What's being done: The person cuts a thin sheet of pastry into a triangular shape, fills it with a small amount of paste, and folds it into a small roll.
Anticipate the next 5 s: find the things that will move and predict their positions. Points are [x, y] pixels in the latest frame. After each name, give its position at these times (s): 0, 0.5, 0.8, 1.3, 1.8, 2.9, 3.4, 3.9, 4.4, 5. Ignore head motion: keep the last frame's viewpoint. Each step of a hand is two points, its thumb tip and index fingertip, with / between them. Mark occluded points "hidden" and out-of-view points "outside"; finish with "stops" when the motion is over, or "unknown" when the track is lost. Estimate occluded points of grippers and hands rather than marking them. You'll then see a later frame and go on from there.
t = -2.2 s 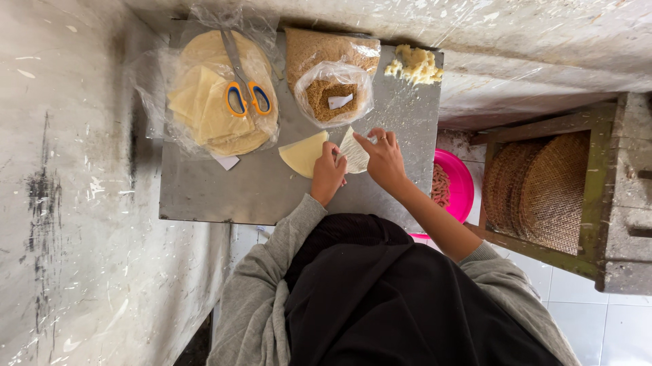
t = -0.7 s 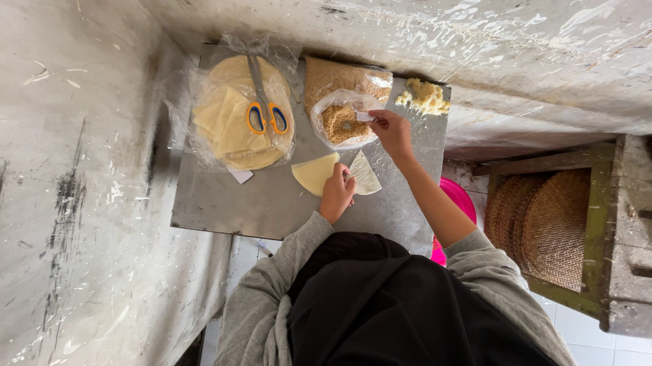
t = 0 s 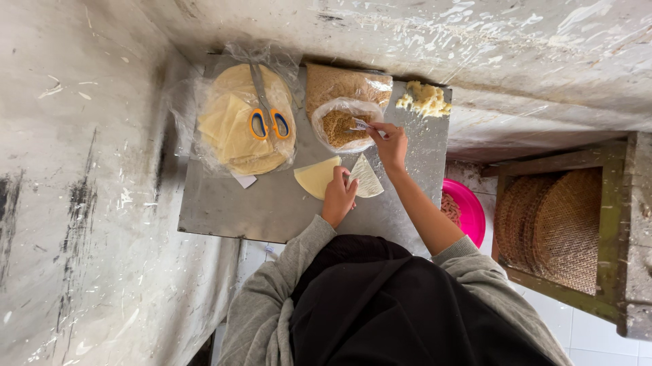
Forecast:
small white paper scoop: [362, 125] [376, 180] [387, 170] [404, 153] stops
left hand: [357, 182]/[348, 175] [352, 190]/[345, 173] [351, 190]/[345, 174] [359, 200]/[354, 183] [356, 192]/[352, 179] [363, 184]/[358, 180] [361, 180]/[358, 178] [360, 182]/[360, 178] [362, 183]/[357, 180] [357, 189]/[361, 169]
right hand: [367, 129]/[370, 125] [380, 182]/[380, 176] [389, 188]/[384, 183] [383, 186]/[395, 178] [378, 192]/[383, 190] [365, 183]/[371, 176] [370, 185]/[372, 180] [368, 186]/[369, 180] [368, 183]/[372, 178] [375, 193]/[372, 169]

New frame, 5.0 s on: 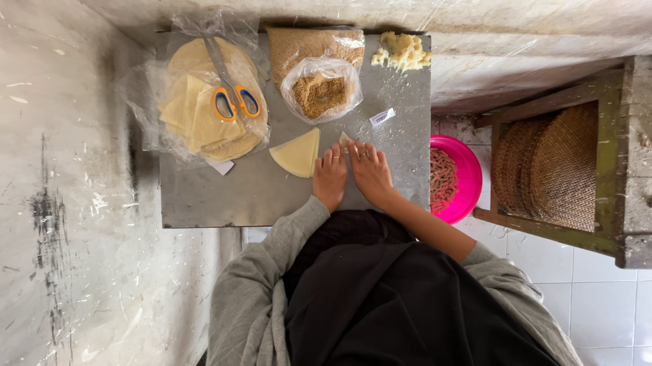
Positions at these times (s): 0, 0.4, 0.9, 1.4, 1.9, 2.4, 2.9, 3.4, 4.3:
triangular pastry sheet: [345, 143] [343, 140] [340, 135] [349, 139] [432, 140] hidden hidden hidden hidden
triangular pastry sheet: hidden hidden [307, 148] [300, 154] [359, 154] [357, 168] [356, 165] [353, 156] [347, 154]
left hand: [338, 163]/[339, 142] [340, 142]/[341, 117] [303, 153]/[300, 135] [305, 179]/[303, 170] [368, 174]/[369, 162] [345, 168]/[336, 166] [341, 165]/[334, 166] [338, 156]/[331, 157] [338, 155]/[331, 155]
right hand: [358, 165]/[351, 141] [358, 141]/[353, 113] [351, 141]/[343, 131] [358, 143]/[349, 133] [434, 144]/[435, 141] [422, 111]/[420, 92] [407, 107]/[406, 77] [401, 102]/[390, 75] [365, 148]/[357, 128]

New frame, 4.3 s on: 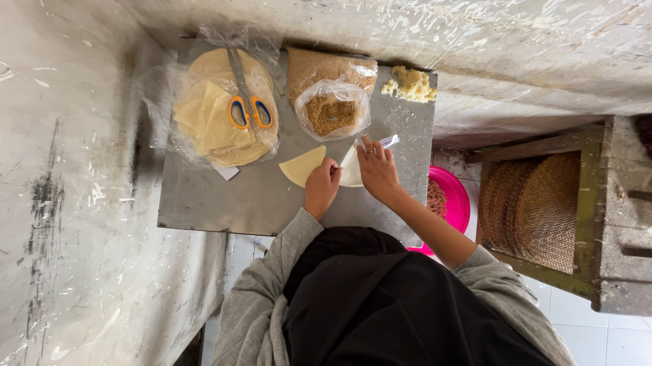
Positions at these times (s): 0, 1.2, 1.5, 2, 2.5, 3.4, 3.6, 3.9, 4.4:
small white paper scoop: [388, 141] [388, 141] [388, 141] [388, 141] [388, 141] [349, 119] [349, 115] stops
left hand: [342, 169]/[335, 168] [342, 169]/[336, 168] [343, 170]/[335, 166] [341, 169]/[333, 162] [341, 169]/[334, 163] [341, 163]/[325, 149] [333, 139]/[333, 135] [333, 131]/[335, 127] [342, 176]/[331, 164]
right hand: [368, 165]/[362, 145] [381, 167]/[361, 146] [383, 166]/[361, 145] [374, 171]/[350, 150] [374, 184]/[351, 163] [361, 127]/[366, 105] [360, 121]/[368, 99] [368, 120]/[374, 101] [359, 116]/[365, 97]

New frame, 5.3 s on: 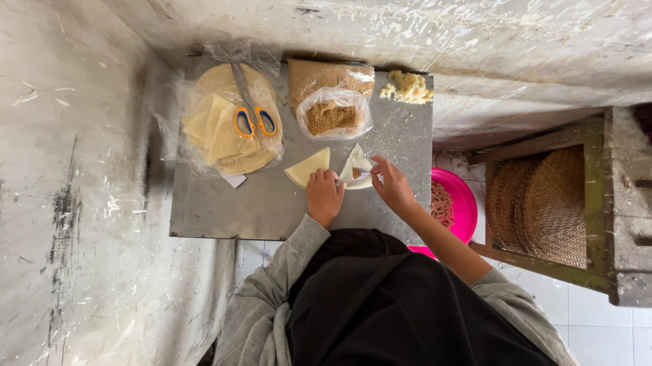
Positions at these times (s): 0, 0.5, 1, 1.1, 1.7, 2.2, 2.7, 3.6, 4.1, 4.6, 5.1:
small white paper scoop: [362, 172] [373, 161] [384, 150] stops
left hand: [345, 185]/[336, 179] [345, 184]/[337, 177] [346, 186]/[342, 175] [347, 187]/[345, 176] [352, 187]/[352, 180] [351, 172]/[349, 170] [355, 179]/[351, 173] [352, 168]/[348, 168] [352, 174]/[348, 173] [359, 190]/[349, 166] [353, 168]/[345, 143]
right hand: [372, 175]/[374, 157] [380, 182]/[363, 159] [390, 161]/[394, 147] [381, 169]/[389, 158] [365, 173]/[369, 162] [357, 172]/[356, 159] [364, 181]/[365, 174] [365, 169]/[364, 166] [366, 173]/[362, 169] [365, 186]/[359, 162] [357, 167]/[354, 138]

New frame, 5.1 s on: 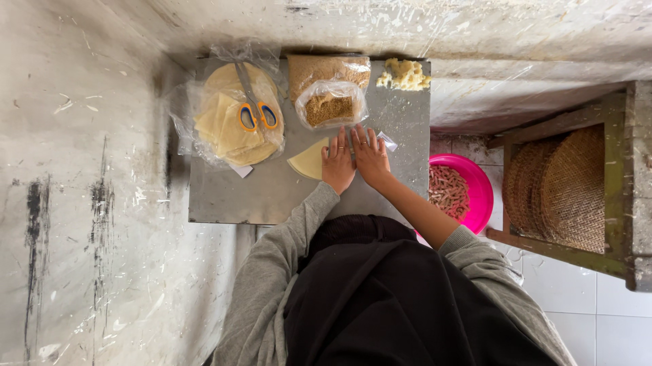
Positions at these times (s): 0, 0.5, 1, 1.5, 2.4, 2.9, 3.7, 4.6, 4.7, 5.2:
triangular pastry sheet: [349, 150] [345, 145] [346, 138] [440, 158] hidden hidden hidden hidden hidden hidden
triangular pastry sheet: hidden [314, 150] [312, 152] [318, 148] [360, 156] stops
left hand: [354, 159]/[346, 135] [322, 165]/[314, 147] [330, 178]/[320, 165] [335, 160]/[332, 159] [348, 167]/[341, 167] [347, 163]/[338, 157] stops
right hand: [358, 158]/[355, 130] [360, 155]/[350, 143] [359, 142]/[351, 128] [440, 160]/[452, 157] [397, 103]/[383, 83] [390, 114]/[388, 100] [373, 142]/[366, 133] [384, 151]/[366, 129] stops

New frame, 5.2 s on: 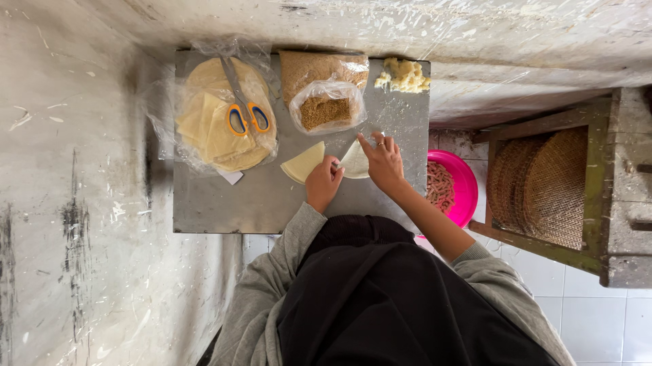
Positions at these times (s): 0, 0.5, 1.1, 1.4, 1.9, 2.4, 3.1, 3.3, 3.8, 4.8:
small white paper scoop: [383, 138] [383, 138] [383, 138] [383, 138] [383, 138] [383, 138] [340, 110] [337, 112] [346, 112] [359, 150]
right hand: [379, 157]/[361, 135] [380, 170]/[354, 153] [376, 160]/[354, 143] [383, 162]/[362, 138] [386, 162]/[368, 144] [385, 153]/[399, 136] [344, 114]/[345, 92] [340, 115]/[348, 96] [348, 116]/[359, 97] [364, 156]/[375, 137]

